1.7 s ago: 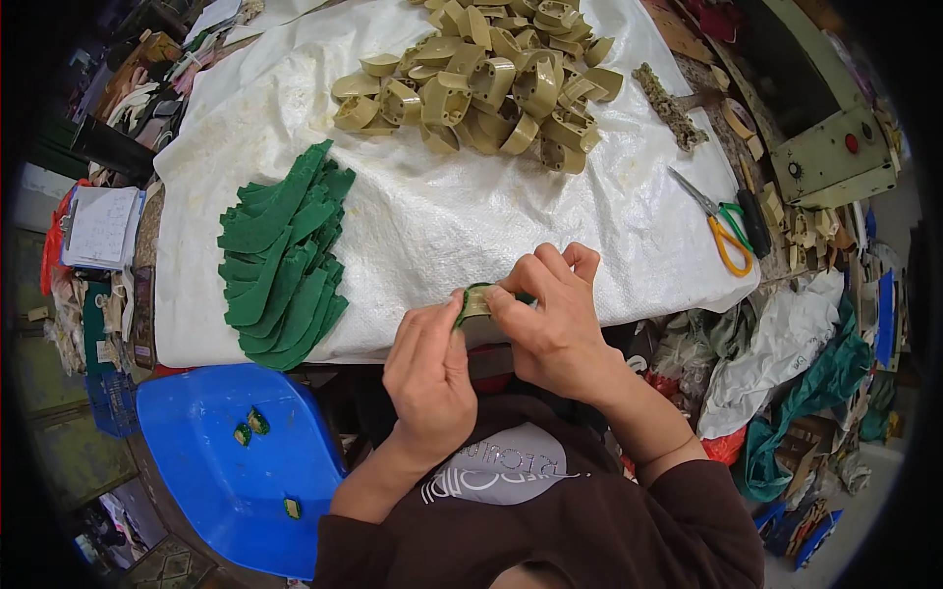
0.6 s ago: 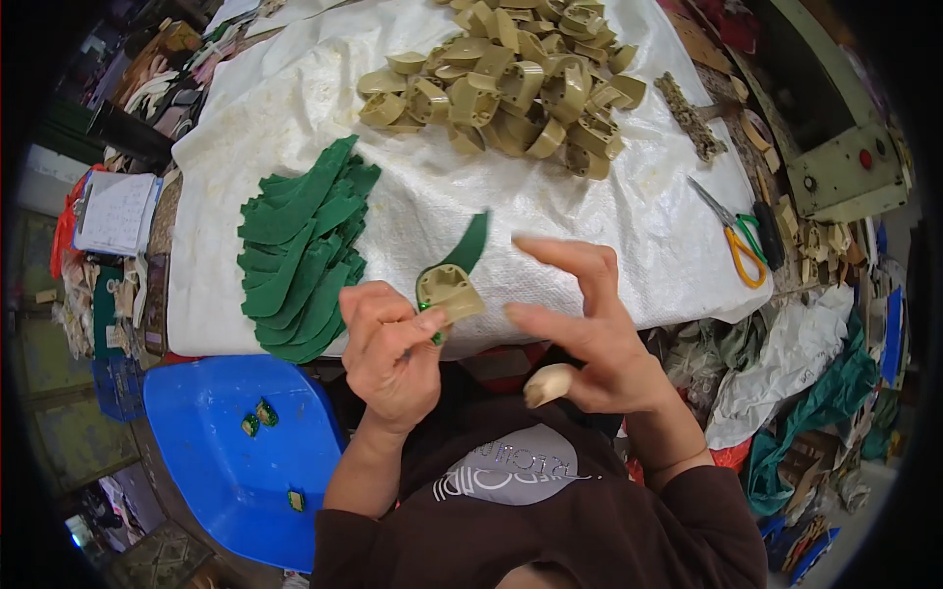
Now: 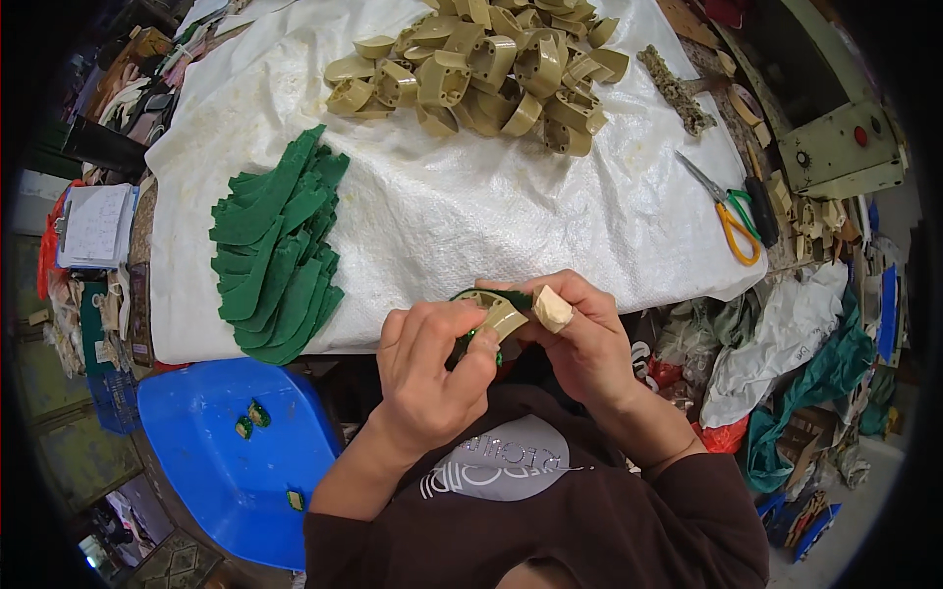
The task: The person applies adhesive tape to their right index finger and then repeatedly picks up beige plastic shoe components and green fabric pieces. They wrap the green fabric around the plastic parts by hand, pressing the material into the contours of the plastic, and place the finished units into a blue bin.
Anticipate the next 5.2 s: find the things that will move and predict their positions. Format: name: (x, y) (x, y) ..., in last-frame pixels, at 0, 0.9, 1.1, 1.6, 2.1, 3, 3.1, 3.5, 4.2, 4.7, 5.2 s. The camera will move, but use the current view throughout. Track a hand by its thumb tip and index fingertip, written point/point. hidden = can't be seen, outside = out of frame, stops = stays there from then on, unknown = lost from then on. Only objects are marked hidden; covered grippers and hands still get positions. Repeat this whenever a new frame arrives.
beige plastic shoe heel: (494, 315) (493, 324) (489, 313) (498, 296) (511, 307) (505, 354) (501, 340) (472, 314) (486, 306) (486, 318) (504, 310)
green glitter fabric strip: (508, 297) (494, 307) (509, 301) (481, 302) (485, 305) (477, 325) (490, 309) (464, 306) (473, 282) (485, 345) (496, 280)
left hand: (483, 339)/(485, 342) (487, 342)/(480, 346) (489, 328)/(470, 319) (502, 311)/(484, 299) (497, 361)/(495, 322) (473, 345)/(456, 253) (457, 325)/(446, 250) (458, 314)/(449, 258) (506, 337)/(472, 272) (487, 337)/(474, 282) (518, 316)/(478, 295)
right hand: (553, 296)/(518, 288) (508, 328)/(487, 277) (508, 280)/(483, 250) (509, 295)/(509, 281) (521, 332)/(511, 245) (486, 325)/(462, 320) (505, 317)/(459, 288) (490, 329)/(469, 283) (514, 302)/(491, 263) (505, 287)/(495, 287) (517, 264)/(483, 263)

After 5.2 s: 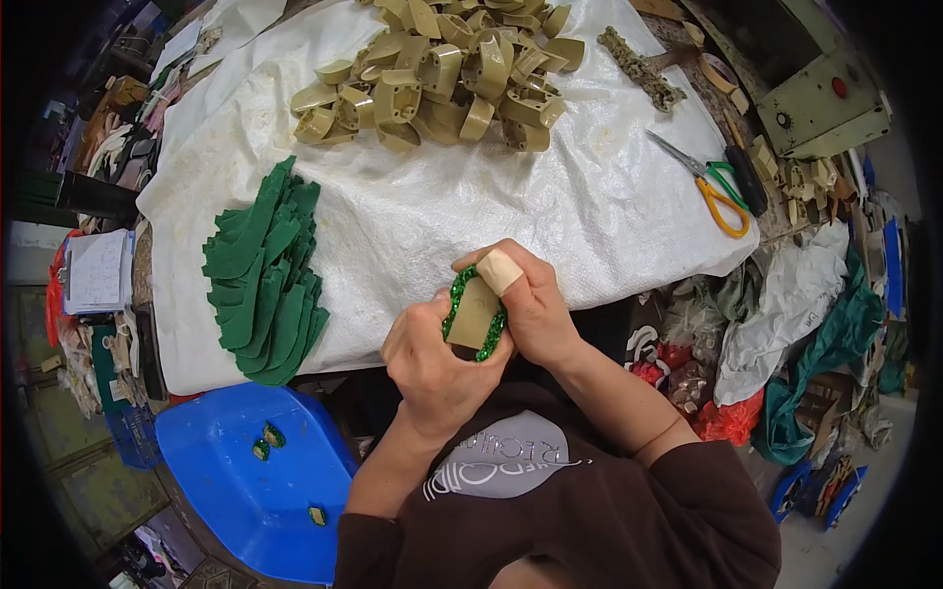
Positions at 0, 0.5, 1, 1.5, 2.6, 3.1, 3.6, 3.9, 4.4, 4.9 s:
beige plastic shoe heel: (474, 314) (445, 313) (294, 399) (286, 462) stops
green glitter fabric strip: (461, 286) (448, 276) (289, 384) (287, 461) stops
beige plastic shoe heel: hidden hidden hidden hidden hidden (539, 172) (554, 151) (577, 160) (463, 310) (450, 326)
green glitter fabric strip: hidden hidden hidden (240, 303) (380, 265) (384, 270) (535, 236) (461, 199) (397, 292) (394, 322)
left hand: (497, 317)/(449, 302) (478, 310)/(421, 303) (317, 395)/(277, 393) (276, 395)/(251, 380) (362, 277)/(394, 235) (368, 280)/(400, 245) (522, 236)/(541, 205) (452, 216)/(484, 210) (396, 306)/(423, 263) (403, 335)/(426, 282)
right hand: (484, 267)/(455, 270) (469, 298)/(435, 272) (365, 299)/(329, 264) (291, 266)/(264, 270) (536, 177)/(528, 147) (564, 187)/(544, 151) (569, 164)/(554, 134) (610, 175)/(585, 134) (486, 296)/(474, 279) (467, 310)/(456, 300)

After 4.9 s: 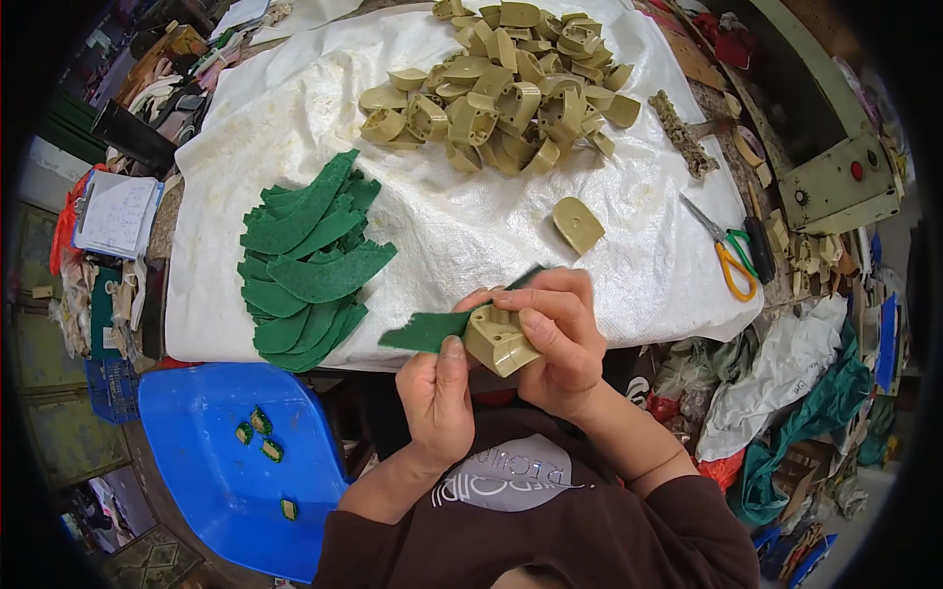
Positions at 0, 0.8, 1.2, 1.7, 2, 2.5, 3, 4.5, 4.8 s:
beige plastic shoe heel: (500, 340) (496, 319) (509, 337) (476, 321) (476, 332) (506, 333) (501, 336) (505, 327) (519, 335)
green glitter fabric strip: (442, 328) (492, 308) (485, 339) (456, 321) (504, 294) (514, 319) (515, 316) (521, 317) (504, 343)
left hand: (450, 342)/(477, 297) (480, 338)/(483, 310) (494, 341)/(484, 325) (459, 343)/(469, 339) (466, 350)/(462, 354) (494, 357)/(499, 349) (491, 359)/(489, 358) (508, 341)/(489, 332) (523, 340)/(501, 332)
right hand: (511, 329)/(517, 316) (522, 347)/(505, 325) (525, 351)/(503, 329) (501, 358)/(494, 323) (537, 312)/(522, 294) (549, 340)/(514, 319) (551, 314)/(523, 313) (518, 338)/(515, 319) (517, 341)/(528, 329)

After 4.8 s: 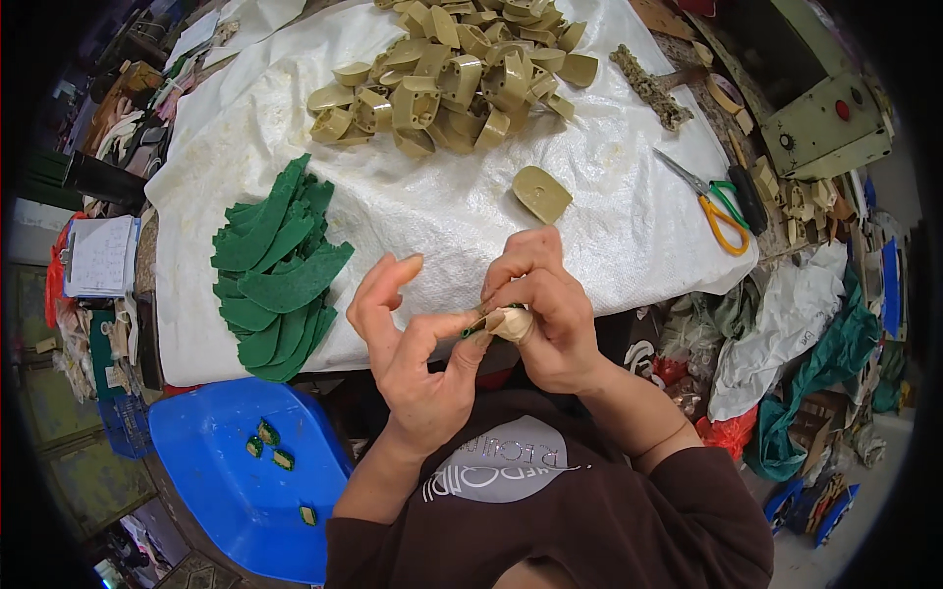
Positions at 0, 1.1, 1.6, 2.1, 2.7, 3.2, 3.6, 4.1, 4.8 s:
beige plastic shoe heel: (483, 321) (491, 352) (460, 331) (447, 312) (466, 323) (468, 323) (480, 310) (460, 309) (299, 404)
green glitter fabric strip: (469, 331) (465, 331) (444, 297) (420, 291) (460, 298) (477, 288) (473, 278) (468, 278) (299, 402)
left hand: (489, 325)/(464, 320) (441, 357)/(454, 255) (424, 316)/(422, 256) (378, 326)/(408, 244) (472, 344)/(452, 290) (490, 337)/(454, 306) (500, 311)/(460, 302) (484, 310)/(432, 305) (277, 412)/(262, 413)
right hand: (481, 328)/(491, 314) (480, 301)/(452, 293) (482, 331)/(441, 290) (485, 303)/(465, 245) (485, 283)/(469, 290) (500, 284)/(468, 284) (506, 271)/(464, 266) (468, 317)/(450, 262) (356, 274)/(332, 239)

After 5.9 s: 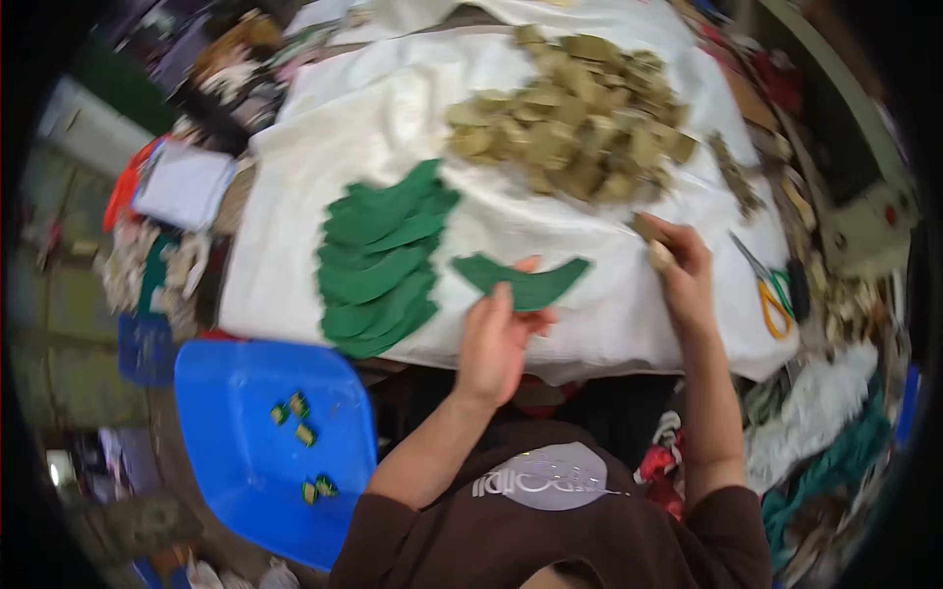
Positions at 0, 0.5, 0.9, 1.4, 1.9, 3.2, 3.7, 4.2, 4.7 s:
beige plastic shoe heel: (645, 230) (677, 279) (688, 282) (578, 345) (567, 338) (566, 347) (520, 311) (571, 342) (569, 331)
green glitter fabric strip: (523, 284) (530, 303) (525, 295) (528, 311) (522, 328) (541, 351) (542, 275) (591, 322) (573, 317)
left hand: (497, 283)/(533, 263) (504, 307)/(536, 279) (494, 296)/(531, 273) (514, 320)/(554, 296) (521, 338)/(548, 306) (561, 353)/(542, 346) (508, 334)/(513, 329) (553, 363)/(562, 358) (557, 348)/(556, 347)
right hand: (650, 250)/(649, 225) (668, 282)/(669, 262) (706, 293)/(696, 268) (593, 335)/(594, 325) (581, 332)/(583, 310) (572, 369)/(558, 348) (563, 378)/(570, 333) (621, 327)/(595, 316) (595, 346)/(566, 324)

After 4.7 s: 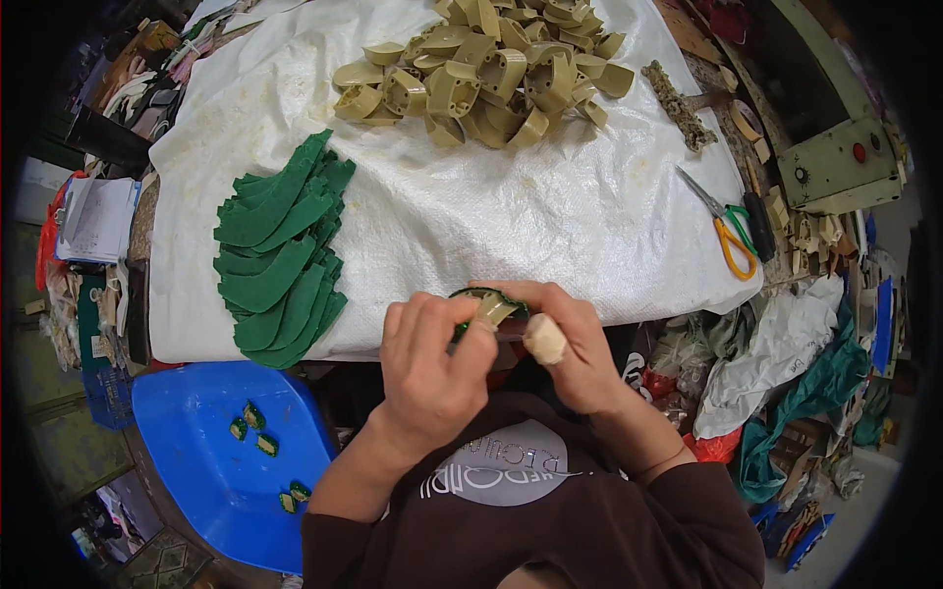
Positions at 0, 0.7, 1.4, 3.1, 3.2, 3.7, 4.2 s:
beige plastic shoe heel: (492, 309) (478, 323) (502, 321) (482, 313) (483, 311) (494, 319) (508, 331)
green glitter fabric strip: (494, 293) (502, 316) (527, 324) (450, 295) (452, 289) (494, 294) (509, 299)
left hand: (483, 329)/(481, 330) (483, 336)/(469, 327) (508, 335)/(489, 325) (422, 326)/(431, 242) (445, 342)/(426, 237) (479, 345)/(473, 286) (506, 350)/(482, 316)
right hand: (528, 322)/(491, 297) (528, 302)/(498, 252) (530, 345)/(518, 318) (501, 315)/(480, 258) (511, 307)/(505, 238) (528, 273)/(492, 278) (533, 292)/(502, 295)

